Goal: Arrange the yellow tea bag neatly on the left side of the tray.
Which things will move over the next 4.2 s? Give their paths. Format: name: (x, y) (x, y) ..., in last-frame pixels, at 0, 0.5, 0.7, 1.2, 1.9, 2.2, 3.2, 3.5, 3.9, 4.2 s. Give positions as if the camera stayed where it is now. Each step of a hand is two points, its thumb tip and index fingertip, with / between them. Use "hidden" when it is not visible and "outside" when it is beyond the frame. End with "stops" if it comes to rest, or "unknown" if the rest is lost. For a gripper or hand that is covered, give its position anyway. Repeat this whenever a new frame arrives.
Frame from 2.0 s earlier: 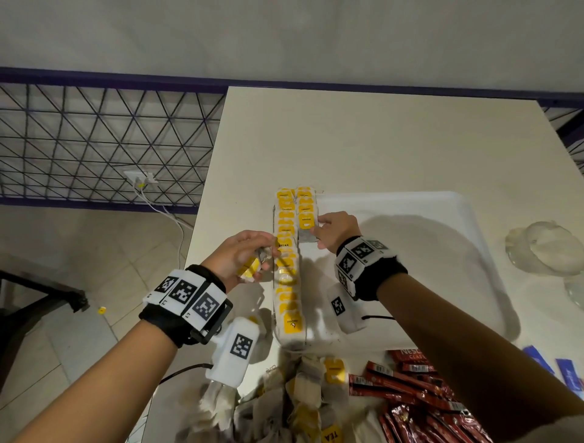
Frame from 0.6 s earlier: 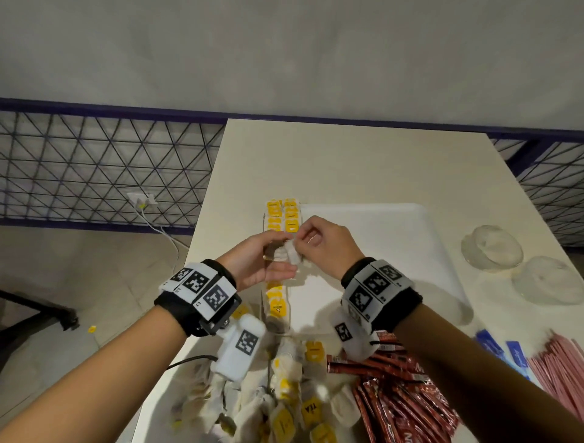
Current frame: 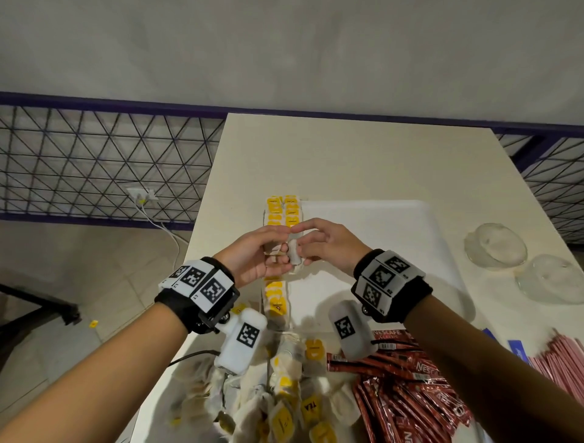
yellow-tagged tea bag: (295, 252) (301, 247) (301, 263) (287, 250) (305, 243) (294, 246) (276, 234) (283, 235) (286, 244) (289, 247)
left hand: (289, 236)/(294, 232) (286, 238)/(266, 244) (302, 275)/(299, 255) (289, 246)/(277, 251) (279, 236)/(286, 242) (268, 222)/(274, 235) (270, 236)/(278, 221) (277, 240)/(283, 225) (278, 244)/(284, 231) (281, 242)/(288, 232)
right hand: (296, 251)/(289, 232) (311, 250)/(305, 238) (307, 248)/(302, 244) (296, 226)/(295, 237) (305, 237)/(310, 236) (295, 242)/(299, 242) (282, 228)/(288, 227) (285, 236)/(289, 235) (284, 230)/(289, 232) (293, 245)/(292, 240)

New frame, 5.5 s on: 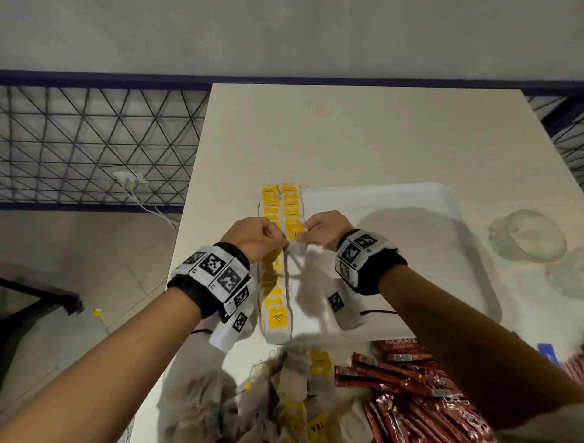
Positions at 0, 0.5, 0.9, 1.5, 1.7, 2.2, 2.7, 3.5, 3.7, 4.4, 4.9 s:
yellow-tagged tea bag: hidden hidden hidden hidden hidden hidden hidden (262, 316) (275, 289) (277, 278) (267, 269)
left hand: (284, 239)/(281, 240) (304, 246)/(280, 231) (305, 235)/(288, 228) (283, 242)/(280, 242) (256, 319)/(237, 314) outside/(217, 365) (215, 402)/(235, 377) (270, 314)/(273, 309) (294, 286)/(305, 284) (264, 239)/(307, 262) (264, 248)/(288, 266)
right hand: (292, 235)/(297, 231) (299, 227)/(300, 224) (297, 229)/(300, 221) (302, 259)/(309, 248) (297, 322)/(289, 307) (264, 439)/(250, 365) (223, 421)/(224, 362) (259, 340)/(259, 327) (269, 311)/(265, 291) (271, 273)/(292, 273) (265, 263)/(278, 254)

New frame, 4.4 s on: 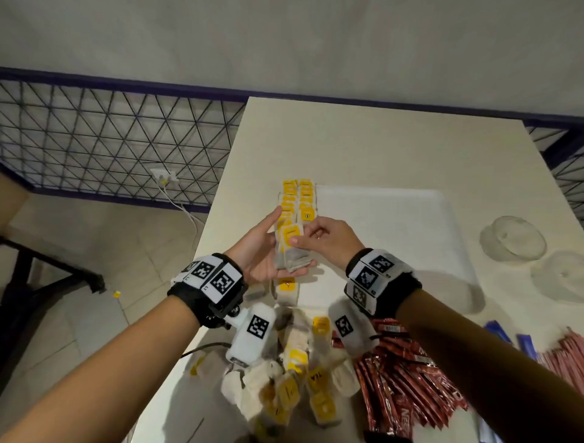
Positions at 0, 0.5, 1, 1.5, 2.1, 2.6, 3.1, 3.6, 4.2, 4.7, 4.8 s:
yellow-tagged tea bag: (291, 239) (284, 236) (305, 228) (307, 230) (306, 226) (306, 224) (305, 220) (304, 217) (304, 217) (304, 217) hidden
yellow-tagged tea bag: hidden hidden (267, 253) (251, 249) (257, 243) (252, 245) (270, 239) (285, 245) (297, 240) (306, 236) (306, 232)
yellow-tagged tea bag: hidden hidden hidden hidden hidden hidden hidden hidden (274, 241) (263, 236) (264, 237)
yellow-tagged tea bag: hidden hidden hidden (246, 228) (252, 221) (247, 225) (264, 221) (278, 225) (267, 224) (254, 221) (254, 221)
left hand: (284, 208)/(316, 231) (282, 221)/(300, 238) (276, 222)/(286, 240) (265, 229)/(269, 235) (271, 222)/(275, 229) (266, 227)/(271, 233) (275, 242)/(289, 236) (290, 251)/(301, 242) (289, 232)/(296, 231) (274, 229)/(276, 231) (274, 230)/(276, 230)
right hand: (286, 237)/(303, 238) (281, 232)/(293, 225) (302, 225)/(311, 226) (300, 226)/(314, 227) (302, 222)/(315, 220) (304, 223)/(314, 224) (299, 215)/(303, 213) (285, 243)/(295, 239) (296, 238)/(302, 235) (302, 232)/(308, 232) (303, 227)/(310, 226)

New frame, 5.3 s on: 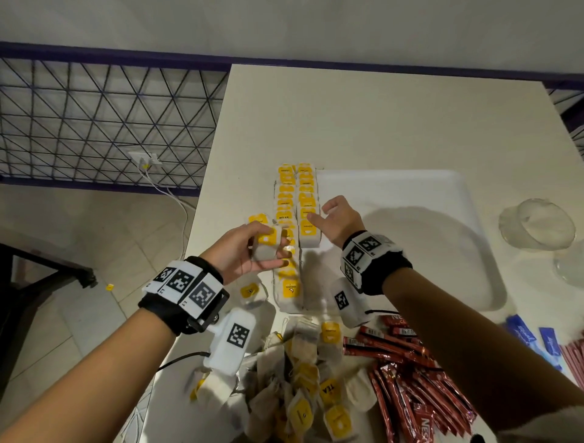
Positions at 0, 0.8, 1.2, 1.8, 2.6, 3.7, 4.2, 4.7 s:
yellow-tagged tea bag: (266, 243) (304, 244) (310, 247) (308, 224) (311, 227) (311, 227) hidden hidden
yellow-tagged tea bag: (258, 222) (281, 229) (280, 232) (302, 243) (316, 243) stops
left hand: (272, 227)/(283, 232) (278, 223)/(278, 237) (273, 221)/(266, 241) (306, 240)/(292, 246) (310, 242)/(304, 253) (315, 239)/(307, 239) (320, 249)/(303, 229) (318, 242)/(302, 222)
right hand: (307, 211)/(322, 209) (303, 241)/(315, 240) (306, 244)/(314, 240) (302, 228)/(311, 222) (312, 247)/(323, 249) (315, 240)/(322, 244) (312, 234)/(319, 237) (313, 232)/(319, 229)

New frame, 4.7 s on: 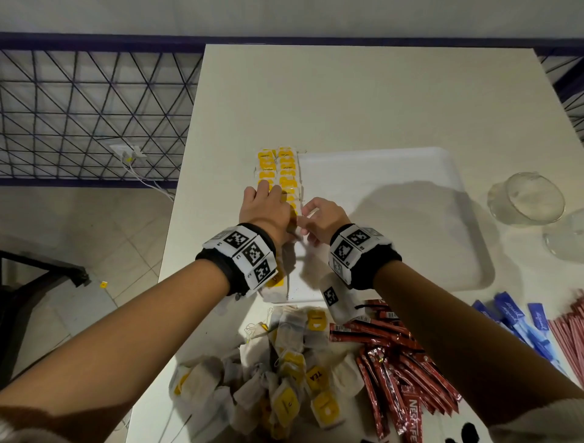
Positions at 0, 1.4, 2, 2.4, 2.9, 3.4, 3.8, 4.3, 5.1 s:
small bunch of tea bags: hidden (281, 347) (300, 345) (296, 320) (269, 306) (298, 305) (305, 300) (289, 307) (261, 271)
yellow-tagged tea bag: hidden hidden (273, 372) (247, 289) hidden hidden hidden hidden hidden
left hand: (301, 229)/(285, 209) (262, 362)/(261, 308) (294, 376)/(289, 344) (268, 292)/(273, 299) (277, 270)/(284, 288) (282, 323)/(277, 302) (281, 336)/(274, 287) (266, 299)/(247, 298) (272, 250)/(283, 250)
right hand: (296, 219)/(302, 215) (290, 369)/(302, 365) (297, 339)/(306, 339) (291, 312)/(297, 308) (262, 296)/(260, 287) (290, 291)/(290, 285) (298, 290)/(296, 279) (287, 298)/(284, 283) (263, 276)/(279, 265)

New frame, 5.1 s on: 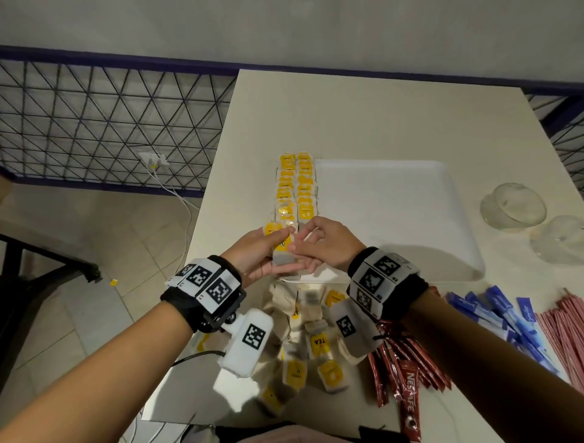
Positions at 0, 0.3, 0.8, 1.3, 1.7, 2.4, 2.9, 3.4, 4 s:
small bunch of tea bags: (282, 245) (272, 278) (275, 251) (266, 232) (265, 227) (284, 223) (292, 222) (285, 222) (283, 245)
yellow-tagged tea bag: hidden hidden (295, 274) (313, 231) (309, 214) (311, 203) stops
yellow-tagged tea bag: hidden hidden hidden hidden hidden (291, 229) (308, 234) (307, 238) (313, 242)
left hand: (292, 227)/(300, 231) (294, 299)/(291, 291) (294, 261)/(290, 256) (289, 219)/(289, 231) (278, 220)/(281, 216) (299, 220)/(309, 218) (305, 217)/(305, 225) (298, 220)/(299, 226) (303, 261)/(294, 260)
right hand: (284, 247)/(298, 240) (301, 282)/(302, 284) (299, 265)/(292, 263) (307, 229)/(314, 229) (305, 214)/(313, 212) (297, 212)/(303, 218) (310, 214)/(313, 223) (305, 222)/(305, 230) (313, 226)/(322, 232)

